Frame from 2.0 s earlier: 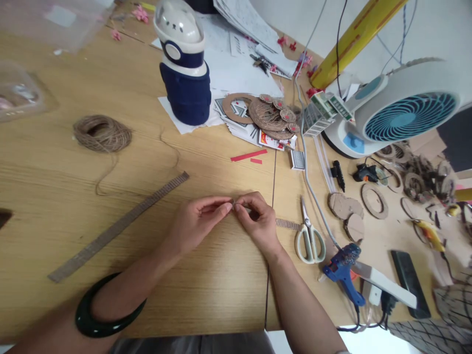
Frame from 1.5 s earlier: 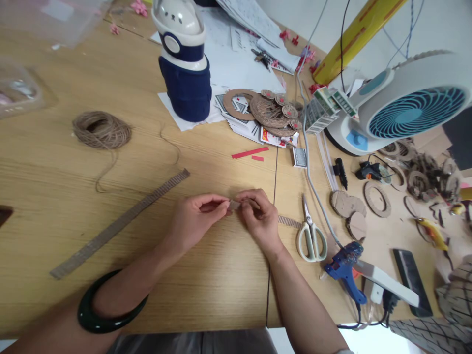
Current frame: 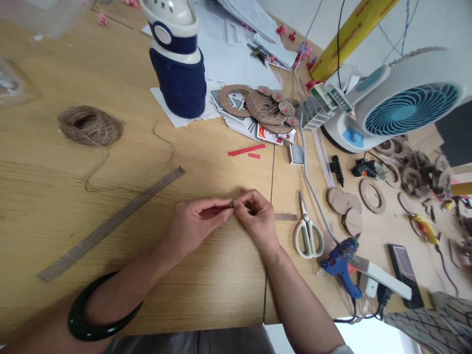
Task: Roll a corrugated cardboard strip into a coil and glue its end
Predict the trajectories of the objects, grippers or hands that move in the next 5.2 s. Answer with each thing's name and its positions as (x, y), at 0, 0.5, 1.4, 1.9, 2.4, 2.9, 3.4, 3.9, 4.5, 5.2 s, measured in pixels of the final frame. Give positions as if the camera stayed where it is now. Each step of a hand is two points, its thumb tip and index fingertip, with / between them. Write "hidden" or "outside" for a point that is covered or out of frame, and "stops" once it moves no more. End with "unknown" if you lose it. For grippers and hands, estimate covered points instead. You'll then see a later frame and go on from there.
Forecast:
corrugated cardboard strip: (236, 205) (237, 203) (234, 208) (230, 205) (231, 205) (231, 206) (234, 205) (232, 207) (238, 216) (247, 211)
left hand: (232, 210)/(235, 202) (229, 204)/(231, 204) (230, 206)/(230, 208) (229, 201)/(227, 205) (229, 203)/(230, 206) (228, 204)/(230, 206) (231, 212)/(233, 205) (230, 209)/(230, 209) (233, 212)/(234, 210) (231, 207)/(230, 209)

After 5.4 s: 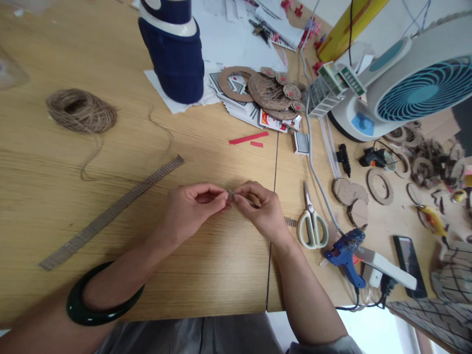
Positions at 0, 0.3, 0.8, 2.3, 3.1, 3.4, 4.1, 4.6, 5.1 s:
corrugated cardboard strip: (249, 202) (250, 201) (250, 201) (241, 200) (235, 195) (236, 194) (249, 201) (247, 201) (233, 197)

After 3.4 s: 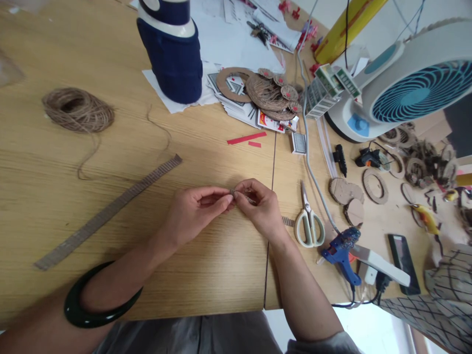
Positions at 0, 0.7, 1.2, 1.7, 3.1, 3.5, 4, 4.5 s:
corrugated cardboard strip: (234, 194) (247, 200) (245, 200) (231, 197) stops

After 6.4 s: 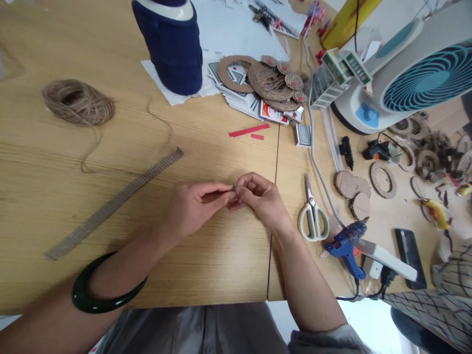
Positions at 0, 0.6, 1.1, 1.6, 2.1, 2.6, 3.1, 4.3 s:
corrugated cardboard strip: (236, 189) (234, 188) (248, 202) (247, 199) (235, 191) stops

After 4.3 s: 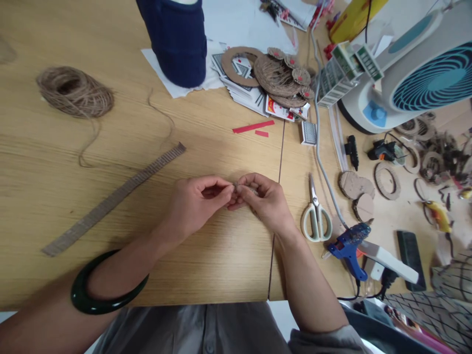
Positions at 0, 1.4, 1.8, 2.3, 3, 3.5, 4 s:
corrugated cardboard strip: (237, 189) (238, 186) (240, 192) (247, 199) (238, 187) (238, 188) (249, 188)

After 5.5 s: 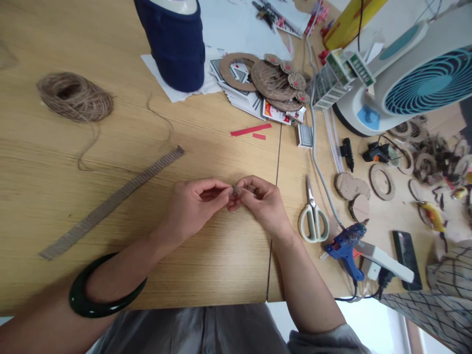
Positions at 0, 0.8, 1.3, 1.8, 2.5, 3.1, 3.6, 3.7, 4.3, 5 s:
corrugated cardboard strip: (236, 190) (236, 190) (235, 189) (246, 189) (236, 191) (242, 200) (242, 195) (236, 190) (247, 191) (247, 193)

